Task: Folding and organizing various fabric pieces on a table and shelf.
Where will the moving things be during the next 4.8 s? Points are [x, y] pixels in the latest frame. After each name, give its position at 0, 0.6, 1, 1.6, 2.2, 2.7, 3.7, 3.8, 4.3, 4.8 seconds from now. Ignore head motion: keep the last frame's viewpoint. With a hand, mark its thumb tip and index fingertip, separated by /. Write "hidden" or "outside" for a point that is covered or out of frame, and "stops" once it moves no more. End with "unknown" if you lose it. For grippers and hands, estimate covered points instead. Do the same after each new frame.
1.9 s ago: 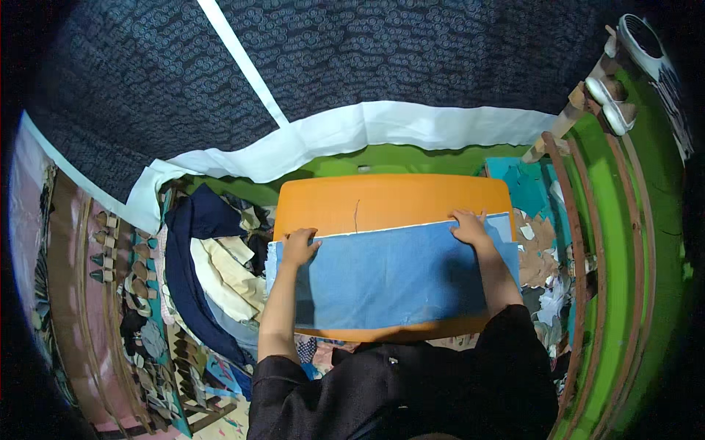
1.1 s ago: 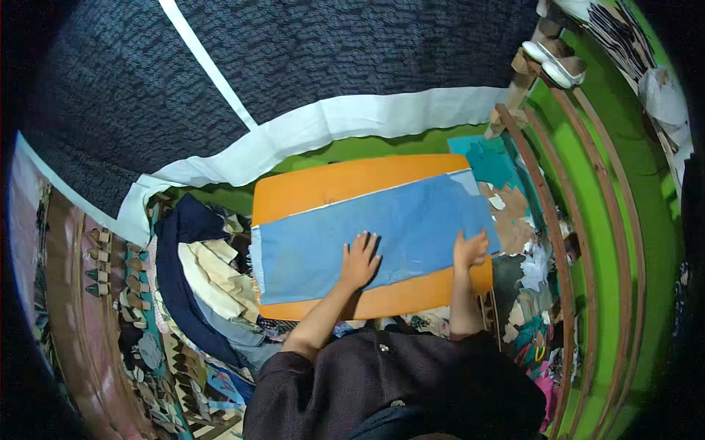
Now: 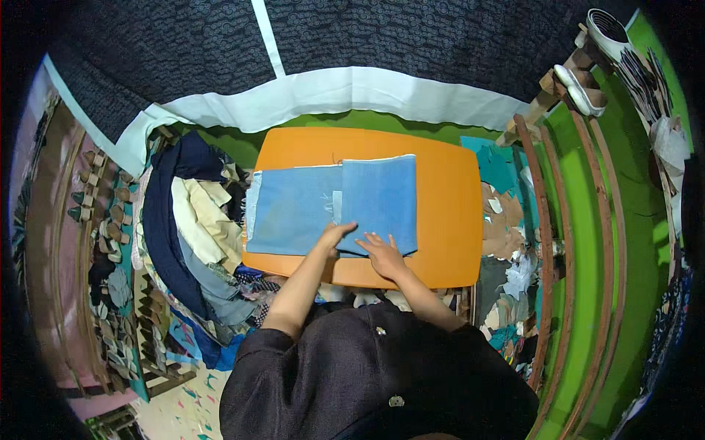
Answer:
light blue denim fabric: [336, 206] [339, 208] [339, 210] [371, 206] [350, 207] [340, 211] [339, 213] [332, 216] [318, 211] [319, 212]
left hand: [349, 220]/[352, 222] [363, 227]/[362, 218] [380, 217]/[380, 210] [468, 207]/[470, 196] [395, 219]/[400, 208] [372, 230]/[366, 214] [387, 252]/[381, 234] [373, 241]/[373, 228] [323, 226]/[316, 214] [316, 231]/[309, 219]
right hand: [373, 253]/[360, 239] [427, 253]/[431, 243] [406, 247]/[430, 235] [419, 255]/[430, 248] [426, 247]/[439, 232] [428, 262]/[434, 236] [415, 231]/[419, 219] [397, 227]/[401, 213] [349, 236]/[356, 218] [364, 232]/[367, 236]

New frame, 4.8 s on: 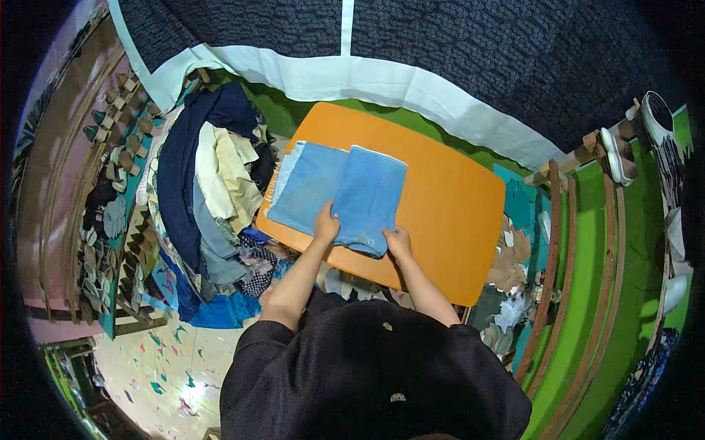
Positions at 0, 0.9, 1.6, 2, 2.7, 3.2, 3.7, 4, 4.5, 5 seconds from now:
light blue denim fabric: [344, 198] [354, 223] [352, 217] [355, 223] [418, 268] [478, 355] [548, 348] [597, 275] [611, 222] [615, 216]
left hand: [337, 216]/[333, 202] [335, 236]/[330, 226] [346, 262]/[345, 237] [339, 224]/[332, 218] [407, 258]/[406, 253] [473, 339]/[485, 318] [547, 332]/[565, 300] [603, 261]/[612, 233] [624, 197]/[638, 180] [599, 219]/[609, 234]
right hand: [385, 229]/[386, 234] [372, 250]/[376, 243] [360, 262]/[369, 238] [376, 235]/[394, 230] [431, 289]/[430, 287] [469, 384]/[489, 374] [526, 397]/[546, 381] [593, 326]/[607, 308] [605, 244]/[618, 245] [609, 243]/[614, 244]

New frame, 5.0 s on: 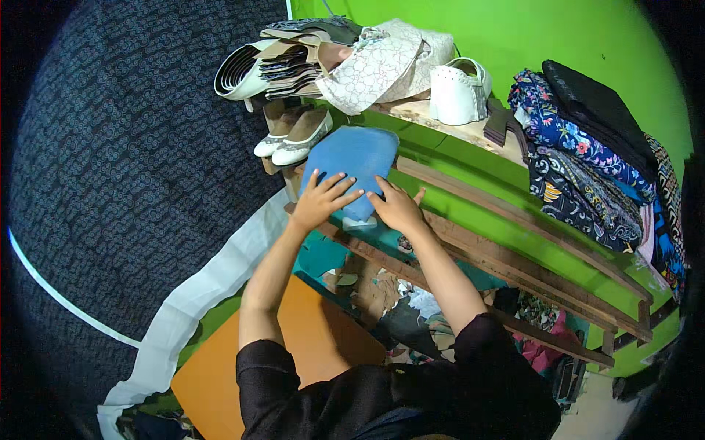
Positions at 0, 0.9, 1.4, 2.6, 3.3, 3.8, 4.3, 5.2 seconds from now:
dark navy denim fabric: [152, 427] [152, 427] [152, 427] outside outside outside outside outside
left hand: [341, 201]/[361, 192] [347, 377]/[336, 366] outside outside outside outside outside outside
right hand: [371, 196]/[380, 179] [371, 342]/[361, 333] [357, 435]/[347, 436] outside outside outside outside outside

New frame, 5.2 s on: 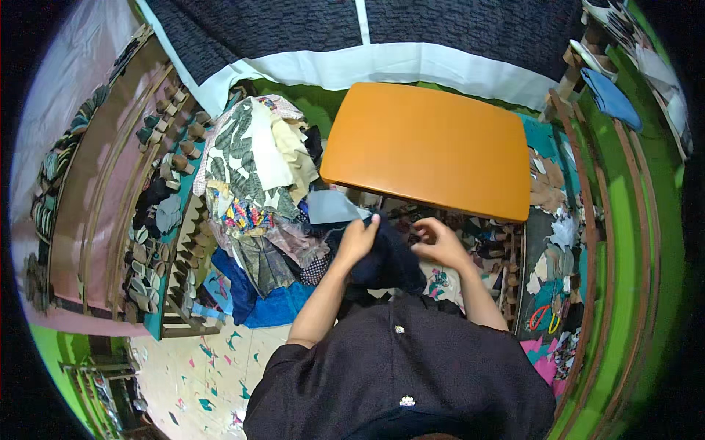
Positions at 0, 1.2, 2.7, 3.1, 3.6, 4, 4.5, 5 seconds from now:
dark navy denim fabric: [380, 258] [439, 233] [419, 160] [456, 156] [414, 140] [423, 96] [415, 86] [416, 66]
left hand: [378, 215]/[369, 229] [416, 193]/[430, 179] outside [351, 7]/[365, 7] [350, 55]/[342, 55] [453, 153]/[448, 139] [443, 138]/[443, 144] [452, 141]/[451, 132]
right hand: [417, 249]/[420, 224] [458, 216]/[466, 198] [441, 227]/[440, 218] [548, 201]/[553, 186] [497, 141]/[493, 136] [477, 130]/[474, 127] [443, 159]/[452, 152] [474, 140]/[477, 137]

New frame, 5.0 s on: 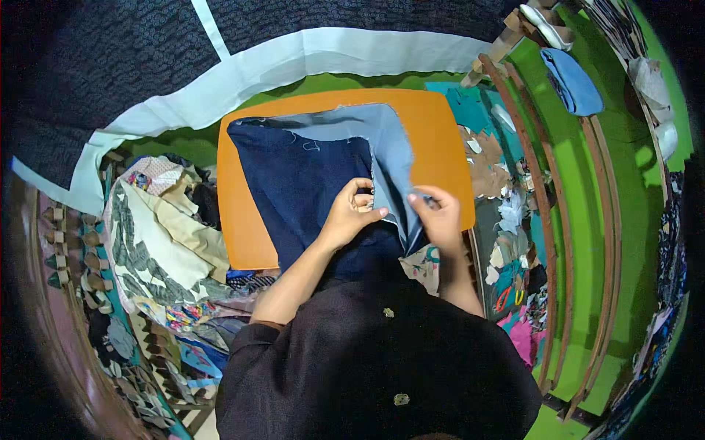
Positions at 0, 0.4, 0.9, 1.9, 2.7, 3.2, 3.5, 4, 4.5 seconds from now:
dark navy denim fabric: [319, 192] [318, 190] [325, 191] [368, 203] [383, 263] [397, 312] [406, 321] [398, 328] [379, 312]
left hand: [383, 209]/[377, 188] [390, 207]/[378, 182] [387, 188]/[379, 172] [266, 107]/[263, 108] [194, 211]/[193, 194] [175, 288]/[185, 273] [148, 288]/[161, 274] [158, 314]/[153, 296] [187, 301]/[180, 287]
right hand: [413, 198]/[415, 189] [408, 202]/[410, 196] [401, 212]/[406, 194] [521, 235]/[522, 234] [551, 251]/[550, 248] [568, 240]/[569, 233] [569, 228]/[569, 222] [572, 237]/[572, 230] [555, 243]/[555, 236]

